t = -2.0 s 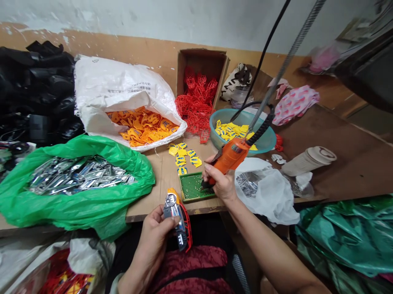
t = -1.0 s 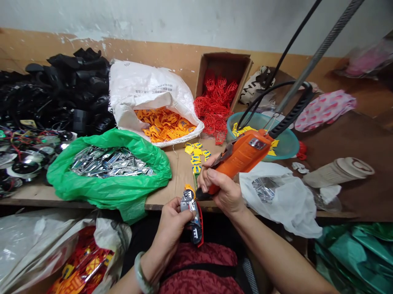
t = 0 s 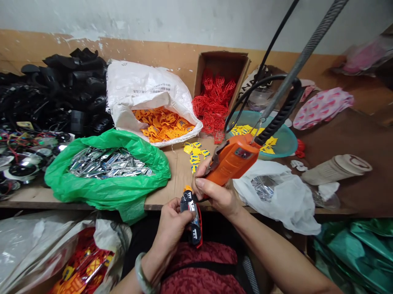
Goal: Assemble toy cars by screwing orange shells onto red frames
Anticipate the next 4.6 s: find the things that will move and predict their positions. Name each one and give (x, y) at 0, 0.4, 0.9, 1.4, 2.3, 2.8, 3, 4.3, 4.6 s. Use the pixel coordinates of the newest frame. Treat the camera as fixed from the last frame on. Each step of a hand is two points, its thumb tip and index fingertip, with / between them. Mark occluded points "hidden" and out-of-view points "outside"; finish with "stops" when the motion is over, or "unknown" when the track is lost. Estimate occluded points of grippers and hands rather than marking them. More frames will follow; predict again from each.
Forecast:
orange and red toy car: (192, 216) (192, 213) (185, 203) (185, 202) (190, 205) stops
orange electric screwdriver: (230, 163) (245, 160) (248, 158) (242, 159) (246, 160) (244, 162) (245, 161) (243, 167) (239, 173)
left hand: (195, 212)/(188, 210) (196, 211)/(190, 207) (187, 197)/(182, 193) (187, 196)/(182, 193) (192, 198)/(189, 195) (193, 199)/(190, 195) (193, 199)/(190, 196) (195, 200)/(190, 197) (195, 202)/(188, 199)
right hand: (196, 180)/(198, 176) (206, 177)/(206, 170) (223, 168)/(224, 163) (219, 169)/(221, 165) (209, 177)/(208, 172) (208, 180)/(209, 173) (209, 179)/(209, 172) (203, 186)/(204, 181) (199, 195)/(203, 190)

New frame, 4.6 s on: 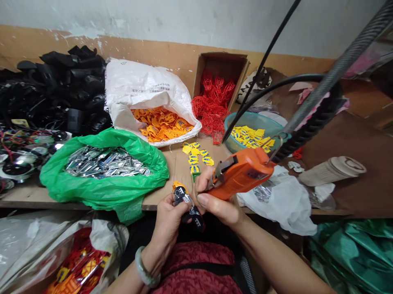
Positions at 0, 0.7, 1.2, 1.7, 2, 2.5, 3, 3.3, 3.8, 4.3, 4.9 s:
orange and red toy car: (188, 207) (177, 200) (150, 216) (129, 224) (126, 219) (141, 210) (151, 209) (151, 208) (150, 209) (156, 203) (176, 203)
orange electric screwdriver: (239, 174) (235, 108) stops
chrome side trim piece: hidden hidden hidden hidden (131, 166) (148, 195) (159, 195) (158, 197) (157, 199) (165, 198) (178, 204)
left hand: (194, 202)/(187, 199) (169, 200)/(174, 190) (154, 206)/(156, 198) (125, 218)/(135, 207) (119, 211)/(128, 204) (137, 203)/(144, 196) (151, 201)/(154, 195) (152, 201)/(155, 196) (153, 201)/(156, 195) (162, 198)/(161, 189) (182, 197)/(180, 192)
right hand: (198, 195)/(202, 190) (195, 193)/(194, 178) (161, 201)/(156, 195) (127, 172)/(124, 169) (129, 166)/(126, 167) (161, 198)/(146, 194) (169, 198)/(160, 194) (167, 202)/(158, 198) (163, 207)/(153, 201) (172, 205)/(161, 197) (197, 193)/(195, 176)

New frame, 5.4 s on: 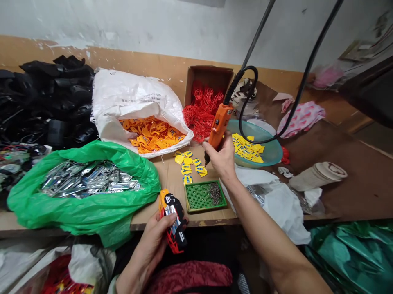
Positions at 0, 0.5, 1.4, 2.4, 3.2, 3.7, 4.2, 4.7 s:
orange electric screwdriver: (217, 131) (232, 160) (224, 164) (212, 160) (209, 165) (228, 163) (217, 169) (216, 169)
right hand: (204, 142)/(213, 130) (211, 167)/(215, 162) (206, 171)/(208, 167) (193, 171)/(193, 168) (187, 180)/(190, 174) (203, 176)/(206, 169) (196, 180)/(200, 174) (196, 178)/(200, 173)

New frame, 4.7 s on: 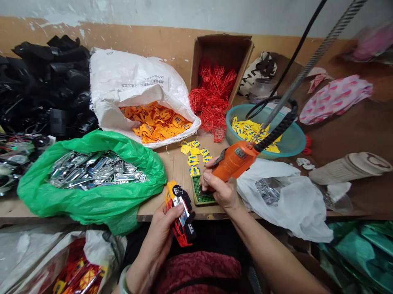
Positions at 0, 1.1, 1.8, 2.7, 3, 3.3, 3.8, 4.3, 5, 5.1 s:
orange and red toy car: (180, 214) (179, 216) (179, 216) (169, 218) (171, 219) (165, 217) (167, 212) (167, 215) (165, 208) (164, 207)
orange electric screwdriver: (232, 163) (261, 183) (250, 186) (211, 95) stops
chrome side trim piece: (181, 211) (183, 213) (183, 213) (172, 215) (175, 215) (178, 213) hidden hidden hidden hidden
yellow roof piece with blue markings: (195, 151) (195, 151) (195, 151) (195, 151) (194, 150) (190, 162) (178, 201) (179, 201) (182, 204) (181, 205)
left hand: (185, 202)/(185, 201) (187, 204)/(186, 201) (187, 205)/(186, 201) (166, 200)/(170, 195) (166, 200)/(173, 198) (164, 201)/(169, 198) (162, 203)/(169, 194) (164, 210)/(169, 197) (169, 214)/(166, 197) (172, 216)/(166, 196)
right hand: (205, 172)/(209, 165) (207, 191)/(206, 177) (198, 195)/(203, 186) (209, 159)/(205, 152) (188, 152)/(190, 148) (189, 147)/(189, 149) (174, 199)/(174, 192) (176, 210)/(175, 192) (183, 212)/(176, 197) (184, 213)/(177, 196)

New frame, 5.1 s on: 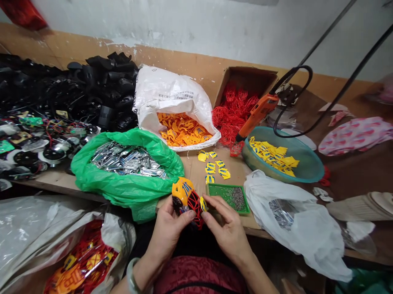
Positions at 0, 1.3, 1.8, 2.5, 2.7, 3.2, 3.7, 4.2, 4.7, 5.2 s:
orange and red toy car: (189, 202) (195, 202) (195, 205) (190, 206) (191, 205) (197, 215) (199, 217) (202, 215) stops
orange electric screwdriver: (257, 116) (257, 116) (257, 116) (257, 116) (257, 116) (257, 116) (284, 137) (286, 153) (274, 153) (316, 153)
yellow roof piece with blue markings: (203, 203) (202, 202) (201, 203) (200, 211) (200, 209) (206, 217) (207, 213) (210, 210) stops
left hand: (196, 210)/(190, 193) (205, 206)/(198, 199) (205, 208)/(199, 195) (206, 214)/(193, 199) (202, 211)/(192, 200) (204, 216)/(200, 209) (206, 214)/(202, 205) (208, 211)/(204, 200) (209, 212)/(204, 199) (211, 213)/(205, 198)
right hand: (204, 211)/(200, 195) (207, 205)/(202, 195) (205, 211)/(202, 197) (200, 218)/(199, 204) (197, 224)/(196, 205) (251, 138)/(267, 129) (248, 154)/(253, 144) (241, 163)/(244, 160) (238, 163)/(239, 160) (255, 161)/(255, 158)

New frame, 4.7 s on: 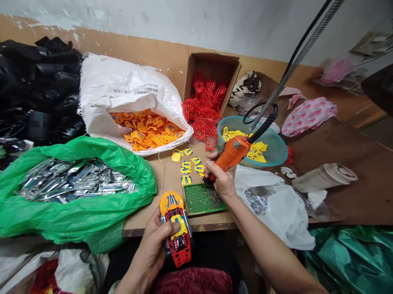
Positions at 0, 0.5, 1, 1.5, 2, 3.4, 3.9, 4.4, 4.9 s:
orange and red toy car: (176, 228) (177, 227) (177, 229) (177, 230) (176, 231) (187, 255) (188, 254) (188, 252) (172, 241)
yellow roof piece with blue markings: (177, 225) (180, 225) (181, 226) (181, 229) (180, 229) (186, 274) (187, 273) (186, 271) (174, 240)
left hand: (181, 224)/(178, 207) (183, 224)/(178, 206) (183, 227)/(177, 206) (183, 228)/(177, 207) (182, 230)/(178, 207) (179, 275)/(192, 226) (179, 273)/(193, 226) (179, 274)/(193, 224) (177, 239)/(176, 218)
right hand: (208, 161)/(209, 157) (219, 160)/(221, 156) (199, 189)/(196, 184) (200, 191)/(197, 180) (203, 188)/(203, 181) (218, 189)/(215, 179) (213, 193)/(210, 182) (213, 191)/(210, 181) (232, 185)/(229, 174)

